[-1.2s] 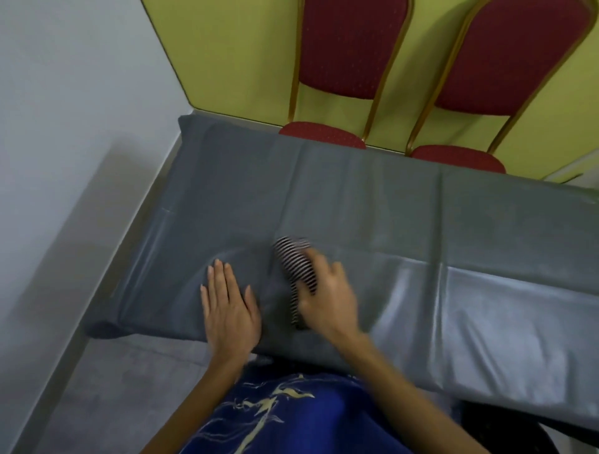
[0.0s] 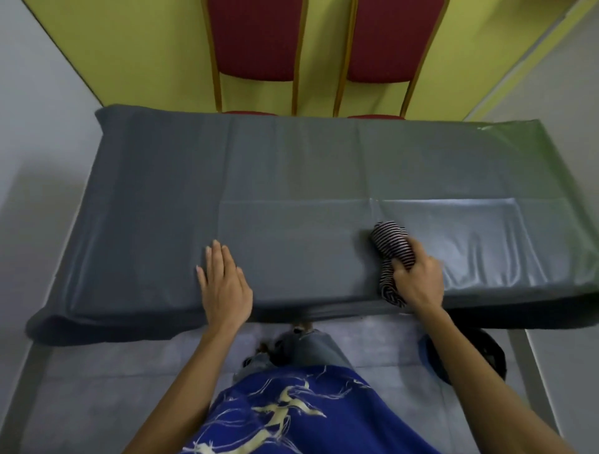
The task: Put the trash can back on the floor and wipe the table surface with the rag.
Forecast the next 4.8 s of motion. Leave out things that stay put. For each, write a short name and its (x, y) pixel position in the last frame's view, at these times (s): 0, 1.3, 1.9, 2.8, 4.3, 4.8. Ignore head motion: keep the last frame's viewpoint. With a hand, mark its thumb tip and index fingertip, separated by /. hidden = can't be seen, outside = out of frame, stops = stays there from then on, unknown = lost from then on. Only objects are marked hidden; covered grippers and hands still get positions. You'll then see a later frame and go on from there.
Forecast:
black and white striped rag: (393, 256) (440, 205) (450, 207) (554, 248) (567, 177) (512, 164)
left hand: (234, 269)/(217, 248) (373, 249)/(349, 233) (416, 232)/(394, 216) (412, 235)/(392, 217) (488, 225)/(465, 207) (486, 225)/(467, 206)
right hand: (396, 260)/(407, 237) (445, 208)/(445, 184) (455, 211)/(454, 187) (562, 257)/(567, 231) (573, 181)/(577, 158) (523, 165)/(514, 145)

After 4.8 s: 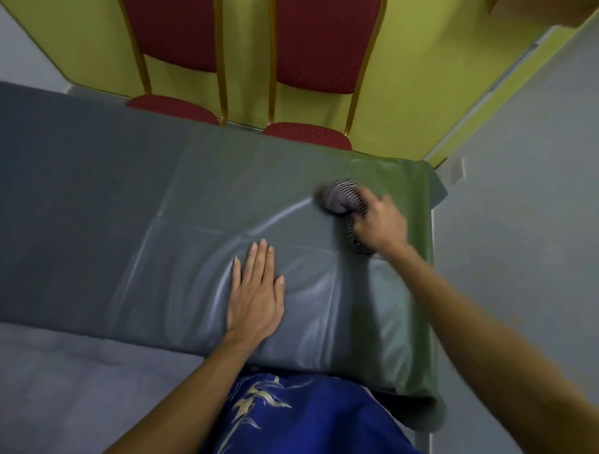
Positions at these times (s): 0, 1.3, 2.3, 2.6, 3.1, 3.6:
black and white striped rag: (348, 210) (277, 288) (122, 297) (89, 288) (99, 281) (95, 290)
left hand: (277, 278)/(266, 249) (173, 306)/(158, 282) (53, 285)/(73, 266) (30, 277)/(53, 280) (55, 270)/(54, 278) (68, 299)/(84, 273)
right hand: (358, 214)/(355, 187) (283, 297)/(285, 263) (125, 310)/(117, 267) (100, 316)/(113, 260) (130, 307)/(158, 264) (93, 310)/(109, 263)

